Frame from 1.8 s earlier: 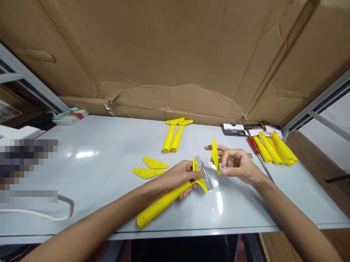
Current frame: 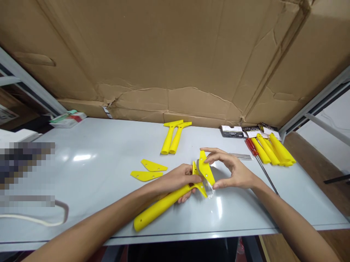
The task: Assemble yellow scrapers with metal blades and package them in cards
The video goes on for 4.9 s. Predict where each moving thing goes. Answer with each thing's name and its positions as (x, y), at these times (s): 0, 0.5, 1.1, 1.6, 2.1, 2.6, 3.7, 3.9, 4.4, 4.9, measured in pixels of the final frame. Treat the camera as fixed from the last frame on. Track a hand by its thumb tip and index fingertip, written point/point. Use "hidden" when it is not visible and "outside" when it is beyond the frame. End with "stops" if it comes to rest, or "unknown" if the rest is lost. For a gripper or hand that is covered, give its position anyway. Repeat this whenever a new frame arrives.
yellow scraper handle: (171, 199) (171, 198) (172, 197) (176, 192) (177, 191) (177, 190) (179, 190) (180, 195) (180, 201) (179, 197)
metal scraper blade: (205, 180) (205, 181) (206, 174) (208, 170) (209, 169) (209, 169) (211, 171) (214, 177) (217, 186) (215, 180)
yellow cover plate: (206, 169) (205, 170) (201, 174) (202, 171) (203, 171) (203, 171) (206, 172) (208, 178) (211, 187) (209, 182)
left hand: (206, 180)/(197, 189) (203, 178)/(199, 187) (204, 181)/(197, 189) (209, 185)/(203, 180) (206, 178)/(200, 183) (207, 176)/(203, 183) (208, 178)/(201, 187) (212, 188)/(203, 194) (212, 198)/(210, 201) (211, 189)/(207, 196)
right hand: (213, 192)/(205, 164) (213, 193)/(204, 166) (208, 198)/(196, 173) (205, 177)/(204, 173) (207, 169)/(207, 174) (207, 171)/(209, 174) (239, 161)/(240, 162) (217, 169)/(216, 166) (210, 178)/(207, 175) (214, 169)/(211, 178)

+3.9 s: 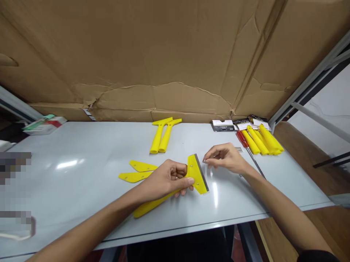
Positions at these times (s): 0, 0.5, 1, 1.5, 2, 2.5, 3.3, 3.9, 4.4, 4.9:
yellow scraper handle: (167, 194) (168, 199) (167, 195) (175, 190) (166, 192) (167, 194) (169, 204) (169, 205) (169, 205) (168, 197)
metal scraper blade: (202, 172) (205, 181) (203, 176) (203, 173) (194, 161) (196, 163) (203, 177) (203, 179) (201, 175) (200, 171)
yellow cover plate: (196, 174) (200, 182) (198, 178) (197, 175) (190, 163) (192, 165) (197, 178) (198, 179) (199, 180) (195, 173)
small silver screw: hidden hidden hidden hidden hidden hidden (195, 175) (195, 172) (195, 172) (191, 166)
left hand: (199, 183)/(192, 190) (199, 193)/(199, 196) (199, 185)/(196, 191) (197, 180)/(193, 172) (194, 169)/(189, 166) (195, 169)/(190, 168) (205, 182)/(196, 178) (205, 186)/(197, 179) (202, 183)/(196, 180) (199, 178)/(194, 175)
right hand: (206, 164)/(205, 162) (198, 174)/(196, 171) (201, 164)/(199, 173) (196, 171)/(195, 172) (241, 177)/(246, 175) (234, 169)/(231, 169) (200, 178)/(197, 177) (197, 174)/(194, 170) (198, 173)/(195, 175) (234, 136)/(229, 135)

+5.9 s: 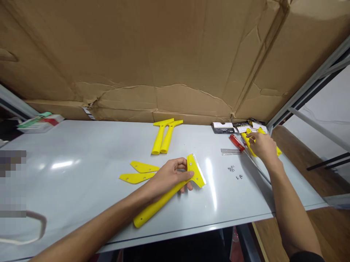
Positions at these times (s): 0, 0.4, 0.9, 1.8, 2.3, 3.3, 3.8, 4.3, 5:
yellow scraper handle: (168, 194) (169, 196) (168, 196) (174, 192) (175, 190) (177, 180) stops
metal scraper blade: (200, 169) (200, 170) (201, 171) (208, 180) (207, 174) (210, 190) stops
yellow cover plate: (195, 171) (196, 173) (196, 173) (202, 182) (201, 177) (205, 190) stops
small clear-handled screwdriver: hidden hidden (251, 142) (218, 152) (215, 154) (214, 164) stops
small silver screw: (191, 164) (192, 165) (192, 165) (198, 175) (195, 169) (204, 192) stops
left hand: (199, 173)/(193, 173) (200, 173)/(193, 173) (201, 175)/(194, 173) (205, 186)/(193, 188) (201, 180)/(192, 180) (197, 199)/(200, 202) (198, 197)/(200, 200) stops
right hand: (252, 140)/(247, 138) (249, 144)/(245, 145) (249, 140)/(249, 127) (219, 150)/(218, 130) (216, 151)/(215, 135) (213, 164)/(210, 137) (213, 161)/(211, 137) (213, 160)/(213, 136) (218, 154)/(211, 142)

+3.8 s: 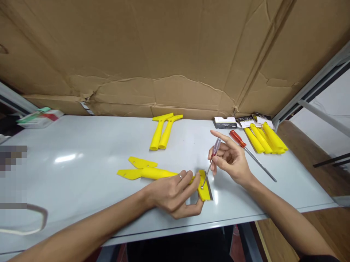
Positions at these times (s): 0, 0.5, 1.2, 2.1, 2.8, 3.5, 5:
yellow scraper handle: (174, 178) (174, 178) (174, 178) (174, 178) (174, 178) (175, 160) (173, 158)
metal scraper blade: (209, 186) (210, 186) (211, 186) (210, 186) (209, 186) (207, 163) (203, 157)
yellow cover plate: (204, 186) (204, 186) (205, 186) (205, 187) (205, 186) (203, 163) (199, 157)
small clear-handled screwdriver: (212, 160) (213, 160) (211, 162) (211, 162) (210, 166) (205, 153) (206, 149)
left hand: (197, 195)/(199, 199) (197, 194)/(199, 198) (198, 195)/(199, 199) (199, 194)/(201, 198) (198, 195)/(194, 194) (197, 171)/(194, 167) (190, 160)/(192, 160)
right hand: (212, 159)/(211, 133) (213, 158)/(213, 132) (218, 151)/(210, 138) (216, 152)/(210, 134) (219, 152)/(208, 138) (212, 146)/(199, 127) (215, 143)/(203, 146)

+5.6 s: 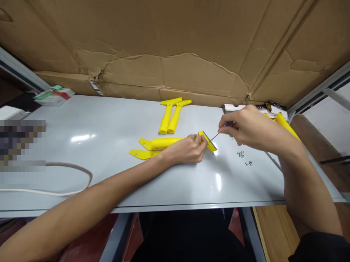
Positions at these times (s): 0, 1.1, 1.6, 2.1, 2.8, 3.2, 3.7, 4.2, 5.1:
yellow scraper handle: (179, 144) (189, 154) (186, 148) (186, 148) (185, 148) (186, 147) (183, 146) (184, 143) (185, 163)
metal scraper blade: (210, 140) (225, 162) (222, 156) (220, 155) (220, 161) (220, 165) (220, 142) (218, 133) (205, 134)
yellow cover plate: (207, 141) (220, 163) (216, 156) (215, 156) (215, 157) (215, 164) (214, 142) (211, 134) (202, 138)
small clear-handled screwdriver: (220, 132) (261, 155) (259, 156) (260, 149) (230, 147) (227, 148) (226, 148) (229, 147) (251, 146)
small silver screw: hidden hidden (215, 164) (214, 164) (215, 164) (214, 166) hidden hidden (195, 132)
left hand: (200, 146)/(200, 144) (212, 163)/(223, 161) (209, 162)/(206, 163) (208, 162)/(203, 161) (208, 161)/(204, 160) (208, 160)/(207, 164) (206, 146)/(210, 142) (208, 140)/(206, 138) (205, 138)/(200, 137)
right hand: (224, 127)/(226, 133) (256, 157)/(254, 161) (252, 159)/(252, 162) (249, 149)/(247, 151) (220, 144)/(214, 147) (216, 147)/(212, 150) (213, 148)/(211, 148) (219, 148)/(214, 145) (243, 150)/(242, 152)

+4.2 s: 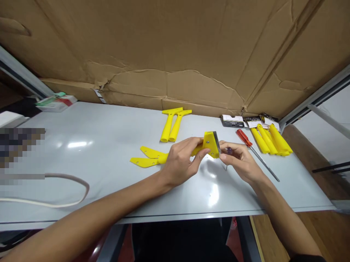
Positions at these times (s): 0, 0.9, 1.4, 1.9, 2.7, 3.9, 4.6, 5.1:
yellow scraper handle: (187, 152) (186, 171) (189, 180) (188, 179) (189, 181) (189, 179) (185, 179) (186, 177)
metal scraper blade: (218, 143) (204, 143) (209, 146) (208, 145) (211, 146) (214, 147) (215, 151) (216, 149)
yellow cover plate: (211, 144) (202, 146) (206, 150) (206, 149) (208, 151) (210, 153) stops
small clear-handled screwdriver: (228, 156) (247, 154) (232, 160) (229, 160) (235, 168) (228, 169) (225, 167) hidden
small silver screw: hidden (195, 141) (202, 146) (202, 146) (204, 148) (205, 149) stops
small silver screw: hidden (238, 157) (215, 159) (213, 159) (214, 162) (215, 164) stops
left hand: (209, 150)/(207, 147) (205, 147)/(200, 145) (212, 152)/(203, 153) (214, 153)/(205, 153) (218, 165)/(209, 152) (217, 168)/(211, 153) (215, 171)/(209, 157) (219, 170)/(212, 156)
right hand: (219, 157)/(214, 154) (240, 158)/(239, 160) (218, 161)/(217, 161) (216, 161)/(215, 160) (218, 163)/(214, 161) (224, 161)/(218, 164) (219, 163)/(217, 166) (220, 165)/(217, 166)

